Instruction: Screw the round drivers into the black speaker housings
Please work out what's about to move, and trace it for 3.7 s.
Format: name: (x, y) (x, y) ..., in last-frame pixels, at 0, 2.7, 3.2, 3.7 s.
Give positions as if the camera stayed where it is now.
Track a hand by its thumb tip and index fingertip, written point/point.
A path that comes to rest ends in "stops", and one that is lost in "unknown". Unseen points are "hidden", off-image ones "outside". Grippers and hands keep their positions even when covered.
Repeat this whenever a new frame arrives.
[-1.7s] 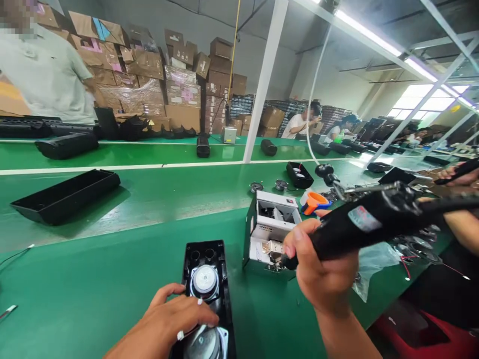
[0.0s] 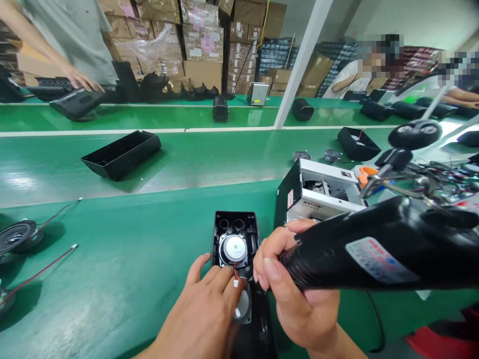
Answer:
black electric screwdriver: (367, 251) hidden (372, 345) hidden
black speaker housing with two drivers: (238, 282) (238, 282) (238, 282) (239, 253)
left hand: (229, 313)/(245, 289) (229, 315)/(249, 289) (237, 302)/(253, 288) (253, 270)/(247, 261)

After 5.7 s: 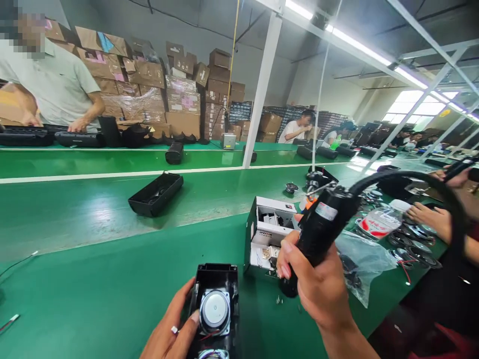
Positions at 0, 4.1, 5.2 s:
black electric screwdriver: (318, 234) (297, 324) hidden
black speaker housing with two drivers: (214, 319) (207, 341) (208, 333)
left hand: (190, 311)/(197, 277) (195, 309)/(194, 273) (214, 347)/(226, 346)
right hand: (287, 240)/(298, 223) (265, 307)/(272, 320) unknown

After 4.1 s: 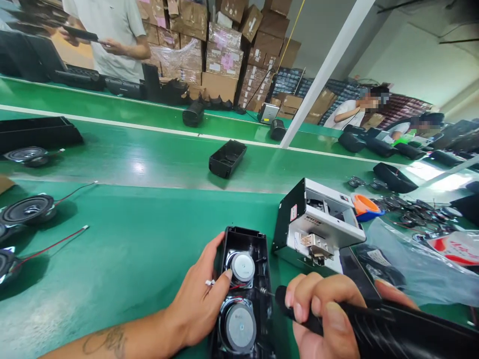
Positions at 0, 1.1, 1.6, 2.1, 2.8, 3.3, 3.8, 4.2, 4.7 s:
black electric screwdriver: (382, 329) hidden hidden (366, 331) (368, 313) outside hidden (462, 260) (404, 323)
black speaker housing with two drivers: (242, 297) (246, 292) (247, 292) (246, 291) (247, 291) (246, 295) (237, 269) (241, 281) (241, 284)
left hand: (228, 266)/(226, 235) (242, 302)/(258, 307) (257, 326)/(269, 299) (257, 339)/(257, 254) (244, 312)/(257, 255) (230, 283)/(243, 254) (216, 261)/(227, 243) (219, 257)/(234, 244) (220, 261)/(236, 246)

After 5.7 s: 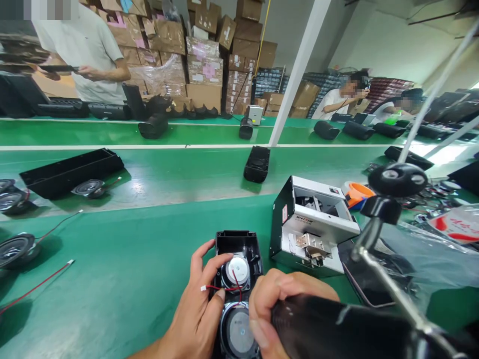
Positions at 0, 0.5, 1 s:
black speaker housing with two drivers: (238, 297) (237, 254) (229, 276)
left hand: (213, 281)/(228, 260) (233, 280)/(233, 260) (205, 273)/(221, 253)

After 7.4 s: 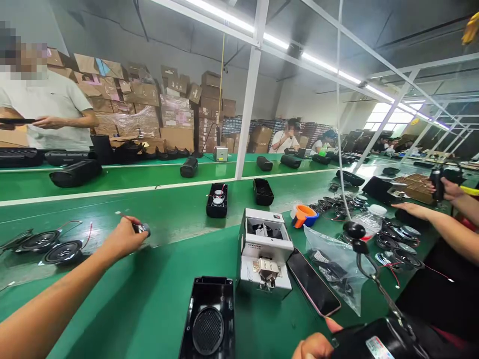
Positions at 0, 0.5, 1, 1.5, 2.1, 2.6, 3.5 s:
black electric screwdriver: hidden (332, 274) (305, 246) (294, 268) (263, 244) (263, 243) (249, 257)
round speaker driver with red wire: (141, 229) (130, 307) (161, 326) (206, 353) (214, 332) stops
left hand: (156, 227)/(143, 232) (134, 312)/(139, 289) unknown

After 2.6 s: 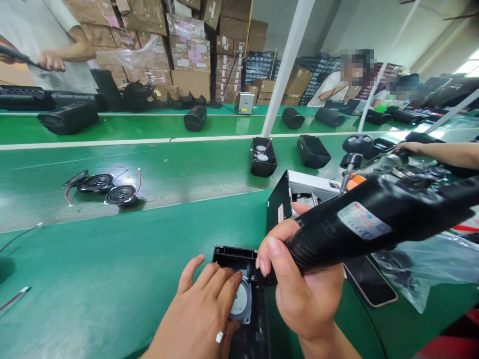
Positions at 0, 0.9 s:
black electric screwdriver: (344, 227) (313, 245)
left hand: (221, 315)/(247, 278) (222, 303)/(238, 289)
right hand: (269, 241)/(273, 244) (269, 253)/(283, 243)

